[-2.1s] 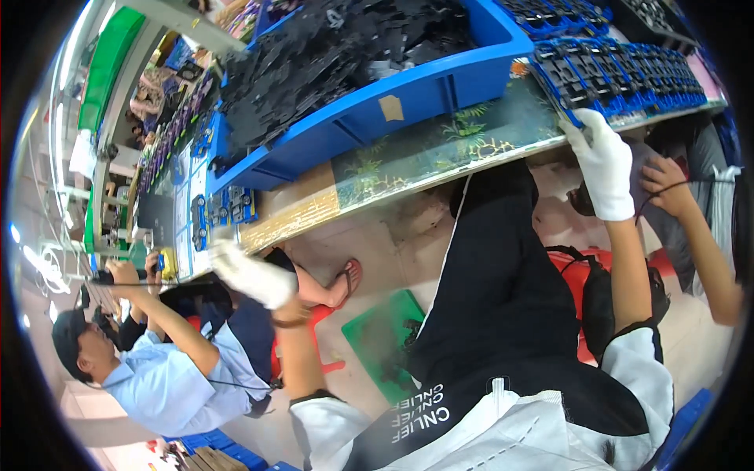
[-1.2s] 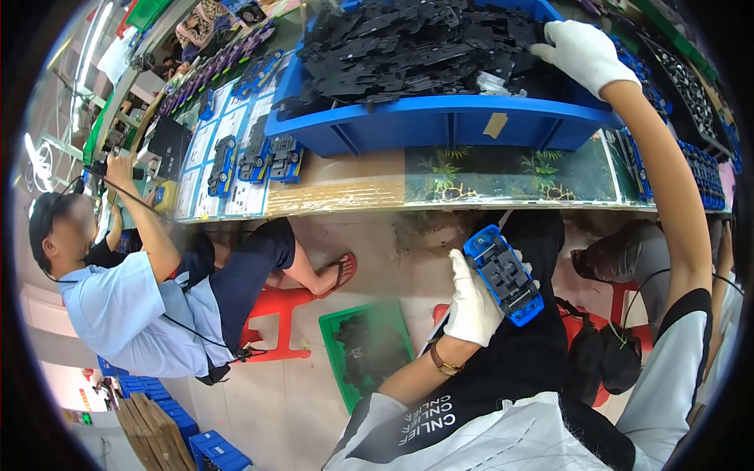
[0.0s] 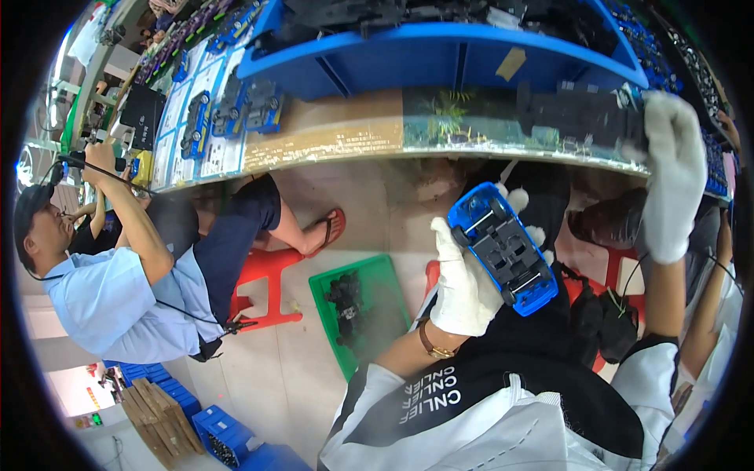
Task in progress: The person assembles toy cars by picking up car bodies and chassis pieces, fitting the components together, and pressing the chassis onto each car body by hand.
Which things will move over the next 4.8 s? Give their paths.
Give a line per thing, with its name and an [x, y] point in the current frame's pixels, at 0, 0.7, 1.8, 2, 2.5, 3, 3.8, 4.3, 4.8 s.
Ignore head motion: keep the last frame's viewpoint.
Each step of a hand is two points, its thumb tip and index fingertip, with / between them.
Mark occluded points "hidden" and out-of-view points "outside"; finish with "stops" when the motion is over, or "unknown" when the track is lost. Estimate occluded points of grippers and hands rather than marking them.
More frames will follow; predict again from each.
blue toy car body: [503, 248] [523, 252] [515, 234] [518, 236] [520, 247] [528, 247] [525, 242] [529, 230] [529, 234]
black chassis plate: [580, 115] [550, 200] [518, 237] [521, 239] [522, 251] [526, 254] [519, 258] [525, 243] [525, 245]
black car interior insert: [507, 251] [524, 253] hidden hidden hidden hidden hidden hidden hidden
left hand: [431, 217]/[499, 190] [461, 217]/[519, 198] [518, 225]/[499, 189] [519, 227]/[501, 191] [531, 247]/[509, 203] [540, 254]/[522, 210] [541, 266]/[529, 220] [532, 242]/[518, 206] [499, 209]/[506, 200]
right hand: [654, 111]/[646, 101] [578, 230]/[576, 197] [565, 261]/[584, 224] [541, 273]/[551, 229] [539, 282]/[550, 236] [553, 277]/[565, 245] [531, 273]/[554, 232] [535, 261]/[553, 227] [533, 265]/[554, 225]

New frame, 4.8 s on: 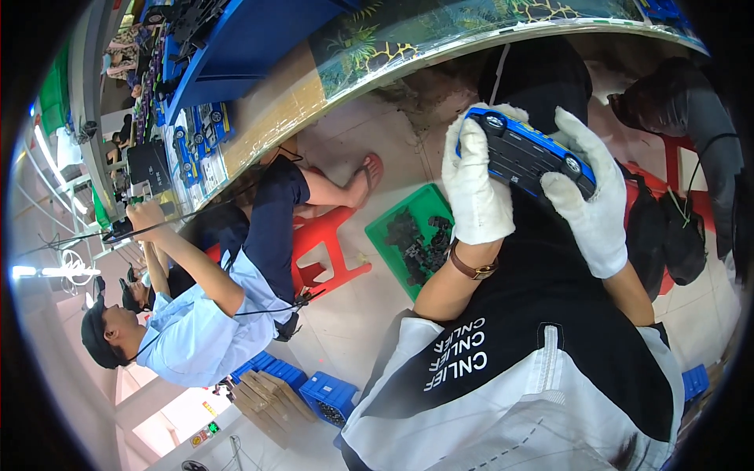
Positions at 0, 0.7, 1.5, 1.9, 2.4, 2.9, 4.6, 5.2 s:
blue toy car body: [527, 144] [511, 157] [509, 156] [511, 157] [509, 164] [526, 156] [537, 145] [544, 143]
black chassis plate: [525, 159] [513, 162] [511, 161] [511, 165] [511, 166] [540, 162] hidden [537, 176]
left hand: [467, 124]/[484, 107] [454, 125]/[467, 110] [454, 123]/[468, 106] [490, 143]/[496, 116] [502, 143]/[509, 122] [476, 153]/[521, 108] [479, 114]/[553, 104] [503, 150]/[537, 142]
right hand: [546, 182]/[561, 124] [572, 172]/[553, 142] [569, 171]/[550, 141] [570, 181]/[558, 143] [558, 197]/[562, 141] [551, 196]/[574, 151] [681, 86]/[680, 61] [558, 157]/[570, 132]

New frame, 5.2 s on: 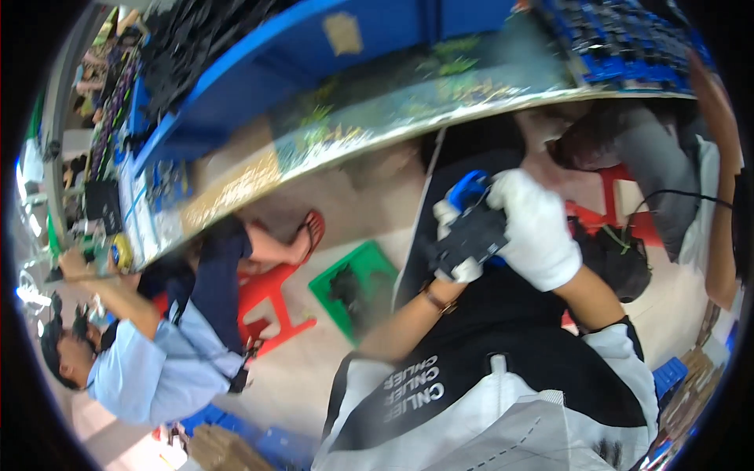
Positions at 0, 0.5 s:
left hand: [438, 216]/[469, 205] [412, 198]/[467, 180]

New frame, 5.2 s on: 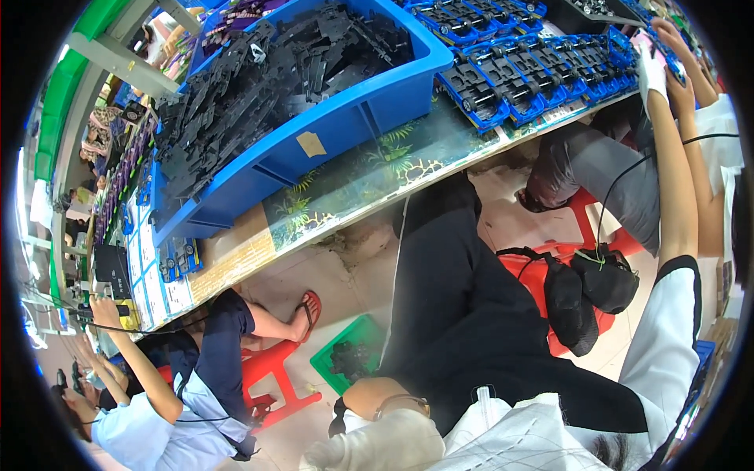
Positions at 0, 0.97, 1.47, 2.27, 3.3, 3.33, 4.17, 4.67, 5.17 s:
black chassis plate: hidden [535, 265] [513, 262] [471, 258] [439, 256] [443, 259] [444, 261] [453, 260] [298, 329]
blue toy car body: [474, 92] [475, 200] [458, 253] [454, 256] [442, 254] [444, 258] [439, 259] [451, 258] [297, 326]
left hand: [385, 450]/[323, 404] [397, 233]/[461, 199] [399, 257]/[444, 214] [415, 264]/[459, 229] [435, 253]/[432, 227] [433, 252]/[430, 227] [434, 258]/[425, 227] [455, 258]/[437, 224] [298, 322]/[311, 302]
right hand: [644, 44]/[648, 49] [531, 253]/[520, 234] [505, 285]/[513, 226] [478, 290]/[486, 255] [480, 272]/[476, 248] [485, 269]/[481, 244] [468, 282]/[472, 243] [482, 281]/[483, 245] [437, 314]/[426, 278]

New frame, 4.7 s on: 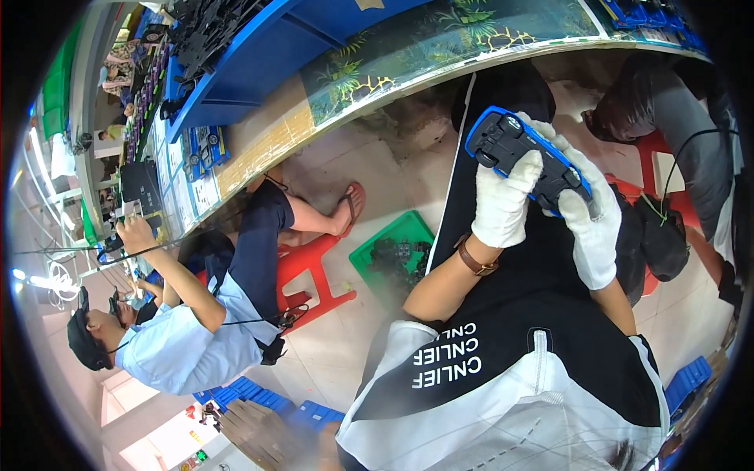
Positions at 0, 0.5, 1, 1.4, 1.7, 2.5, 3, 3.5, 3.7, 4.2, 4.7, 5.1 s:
black chassis plate: [527, 165] [347, 219] [190, 156] [175, 178] stops
blue toy car body: [529, 160] [350, 213] [193, 158] [177, 179] stops
blue toy car body: outside outside outside outside outside [480, 161] [474, 160] [489, 166] [489, 165] [486, 165] [467, 152] [465, 151]
black chassis plate: hidden hidden hidden hidden hidden hidden hidden outside outside outside [518, 81] [469, 155]
left hand: [541, 160]/[520, 115] [337, 218]/[354, 195] [184, 163]/[187, 165] [171, 187]/[172, 186] [382, 177]/[398, 143] [405, 148]/[469, 123] [396, 149]/[460, 124] [417, 151]/[480, 132] [414, 150]/[480, 130] [409, 153]/[481, 130] [385, 153]/[453, 112] [403, 161]/[468, 117]
right hand: [564, 197]/[568, 154] [505, 226]/[499, 178] [582, 164]/[576, 148] [632, 76]/[645, 47] [623, 45]/[633, 37] outside unknown

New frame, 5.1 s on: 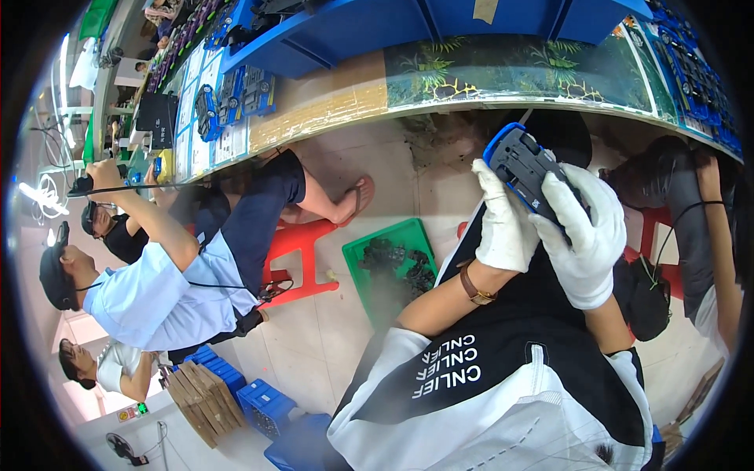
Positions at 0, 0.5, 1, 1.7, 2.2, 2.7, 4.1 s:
blue toy car body: [522, 172] [514, 178] [511, 180] [523, 186] [522, 196] [534, 198] [594, 195]
black chassis plate: [530, 177] [517, 182] [514, 183] [522, 190] [521, 202] [531, 208] [589, 188]
left hand: [468, 163]/[530, 143] [520, 168]/[515, 144] [510, 171]/[504, 143] [522, 175]/[517, 144] [499, 164]/[507, 149] [519, 177]/[522, 163] [588, 188]/[581, 170]
right hand: [542, 220]/[556, 182] [561, 213]/[568, 183] [554, 218]/[551, 187] [553, 219]/[559, 192] [540, 230]/[554, 189] [539, 229]/[553, 193] [598, 235]/[607, 210]

